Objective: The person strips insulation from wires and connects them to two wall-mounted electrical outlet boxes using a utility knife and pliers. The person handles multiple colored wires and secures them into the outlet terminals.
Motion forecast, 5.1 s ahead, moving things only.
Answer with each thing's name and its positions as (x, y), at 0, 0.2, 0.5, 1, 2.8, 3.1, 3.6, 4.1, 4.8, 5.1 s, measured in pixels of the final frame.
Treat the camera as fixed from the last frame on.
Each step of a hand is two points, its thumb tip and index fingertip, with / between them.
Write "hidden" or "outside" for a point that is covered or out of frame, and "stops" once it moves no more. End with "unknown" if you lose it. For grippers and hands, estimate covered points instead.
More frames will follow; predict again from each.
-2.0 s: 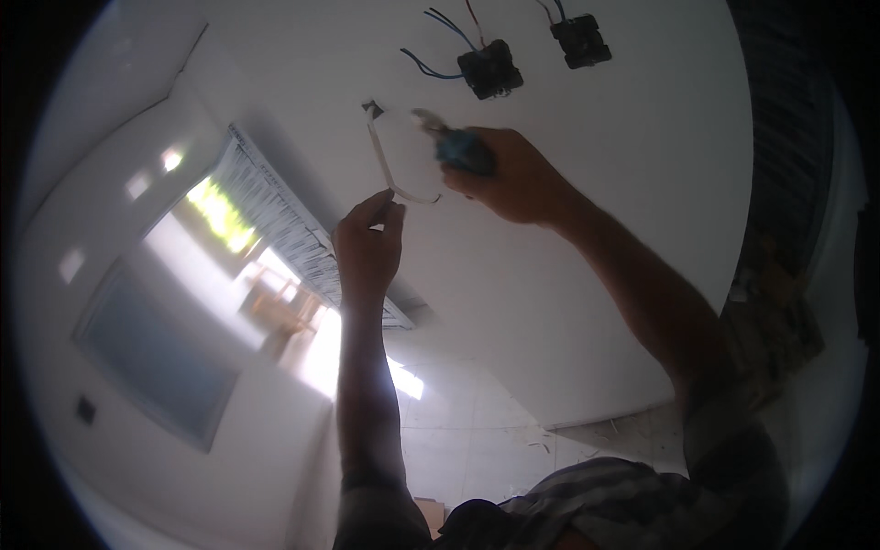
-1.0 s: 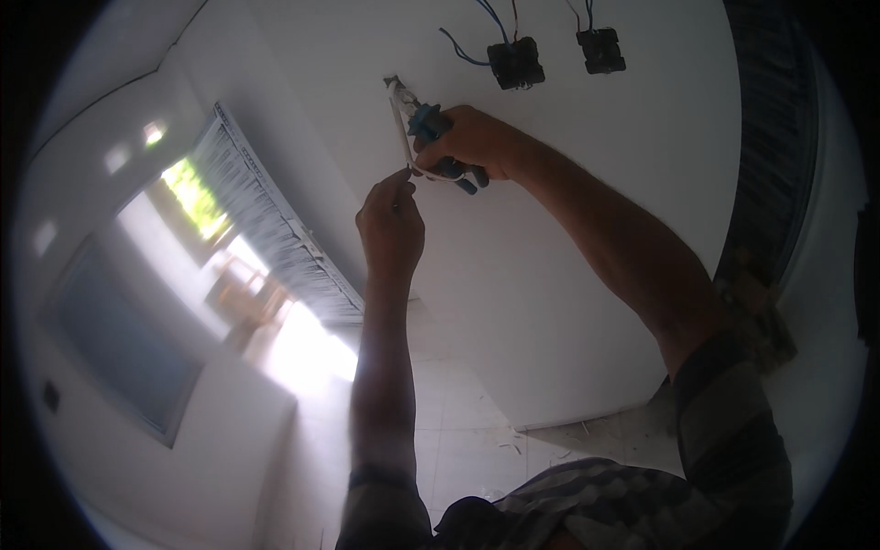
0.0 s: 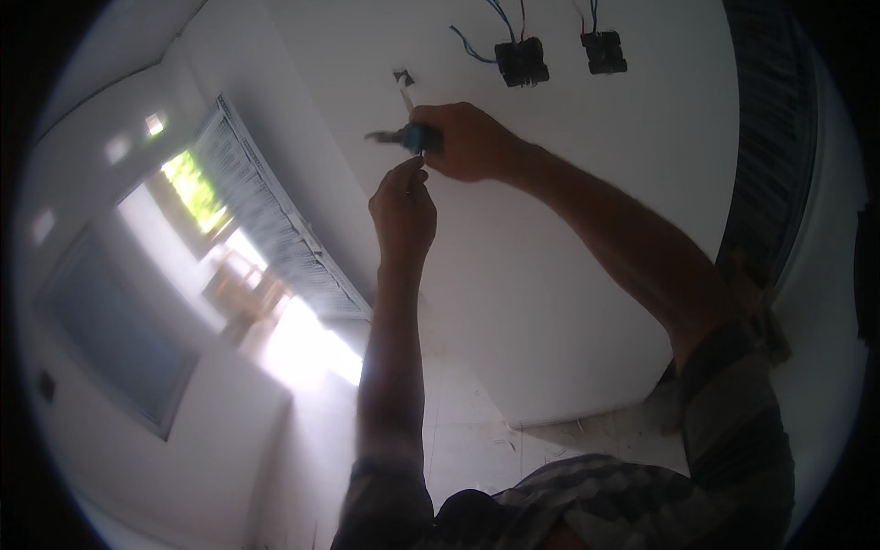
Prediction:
teal-handled cutting pliers: (410, 137) (421, 156) (552, 183) (578, 324) (606, 422) (589, 425) (590, 427) (578, 432) (691, 362) (698, 338)
white cable with blue and black wires: (421, 154) (401, 140) (399, 149) (406, 153) (418, 155) (398, 155) (422, 145) (352, 134) (330, 130) (330, 130)
left hand: (409, 176)/(416, 161) (400, 183)/(405, 171) (396, 178)/(398, 176) (413, 207)/(429, 204) (438, 201)/(456, 210) (401, 235)/(418, 246) (442, 191)/(426, 191) (368, 191)/(368, 175) (302, 215)/(268, 196) (428, 277)/(437, 286)
right hand: (421, 143)/(419, 132) (430, 168)/(429, 155) (541, 211)/(546, 207) (565, 335)/(566, 336) (596, 430)/(597, 432) (585, 436)/(586, 437) (584, 440)/(586, 440) (573, 439)/(576, 444) (685, 368)/(696, 367) (694, 348)/(705, 342)

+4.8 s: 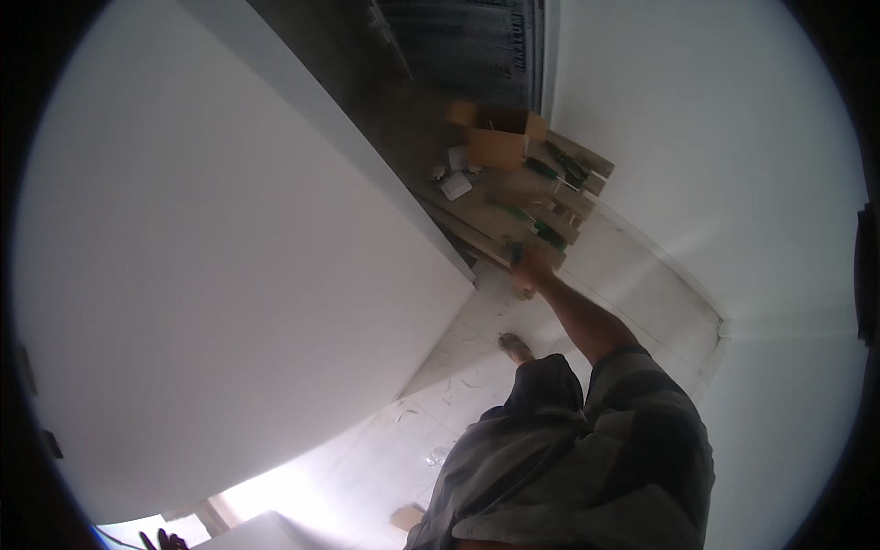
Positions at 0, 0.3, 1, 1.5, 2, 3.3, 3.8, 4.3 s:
teal-handled cutting pliers: (514, 253) (504, 215) hidden hidden hidden hidden (517, 197) (517, 197)
roll of black electrical tape: hidden hidden hidden hidden hidden (537, 334) (542, 145) hidden
left hand: (159, 540)/(138, 543) (245, 535)/(251, 511) (410, 546)/(415, 512) outside outside (434, 491)/(433, 485) (476, 390)/(476, 392) (506, 412)/(505, 420)
right hand: (512, 265)/(523, 251) (507, 229)/(515, 212) (460, 276)/(460, 268) (520, 370)/(537, 363) (525, 382)/(533, 372) (548, 348)/(552, 334) (549, 145)/(548, 146) (483, 143)/(485, 142)

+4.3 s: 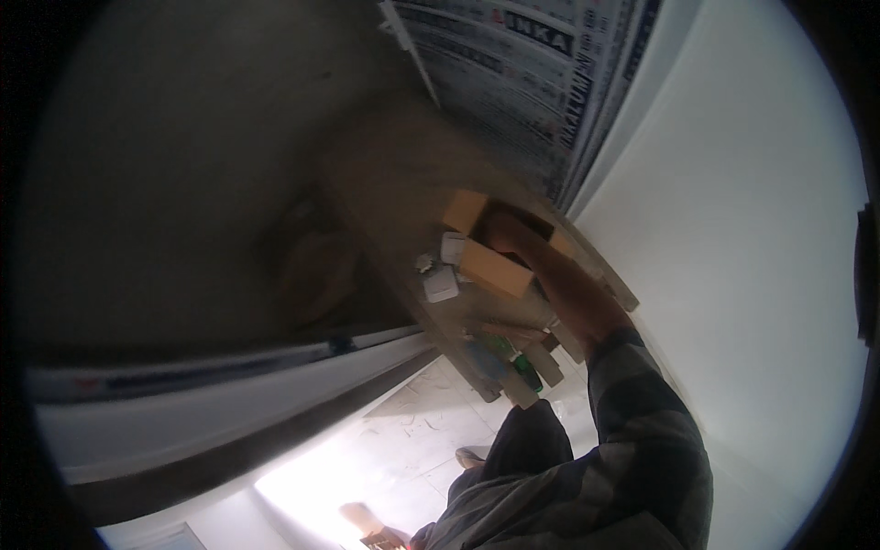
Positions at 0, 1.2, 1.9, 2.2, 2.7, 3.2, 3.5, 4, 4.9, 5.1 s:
roll of black electrical tape: hidden (433, 453) outside outside outside outside outside (273, 540) outside hidden
left hand: (432, 513)/(433, 514) (430, 491)/(409, 469) outside outside outside outside outside outside unknown
right hand: (479, 233)/(483, 227) (439, 445)/(423, 437) outside outside outside outside outside (284, 549)/(279, 541) outside unknown

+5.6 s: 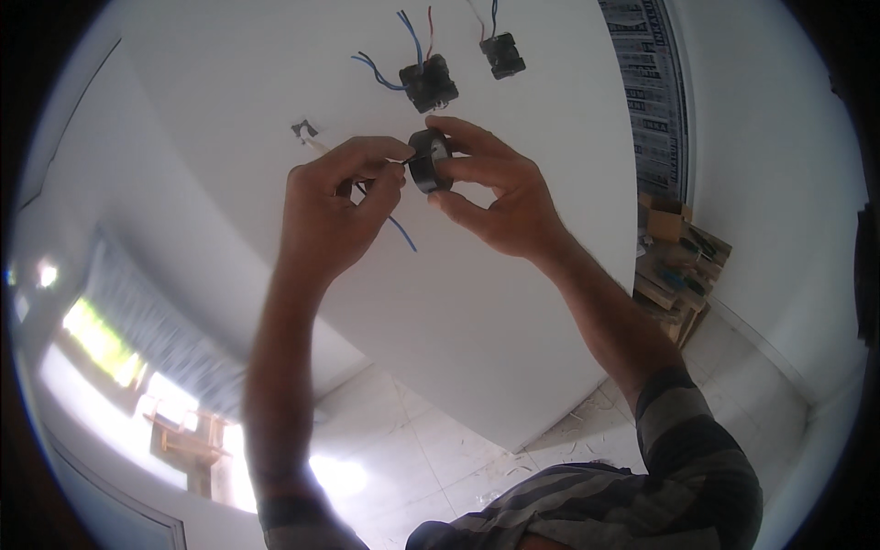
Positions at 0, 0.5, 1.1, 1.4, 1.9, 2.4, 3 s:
white cable with blue and black wires: (359, 183) (368, 184) (356, 199) (349, 194) (350, 201) (353, 200) (343, 204)
roll of black electrical tape: (430, 159) (438, 104) (454, 207) (432, 165) (456, 202) (472, 165) (422, 175)
left hand: (389, 169)/(401, 143) (401, 168)/(408, 152) (399, 172)/(399, 162) (390, 170)/(392, 159) (391, 177)/(392, 169) (393, 180)/(393, 170) (387, 185)/(386, 178)
right hand: (439, 201)/(430, 176) (462, 159)/(449, 151) (448, 195)/(430, 171) (435, 195)/(434, 172) (446, 185)/(430, 172) (474, 151)/(446, 157) (428, 212)/(432, 202)

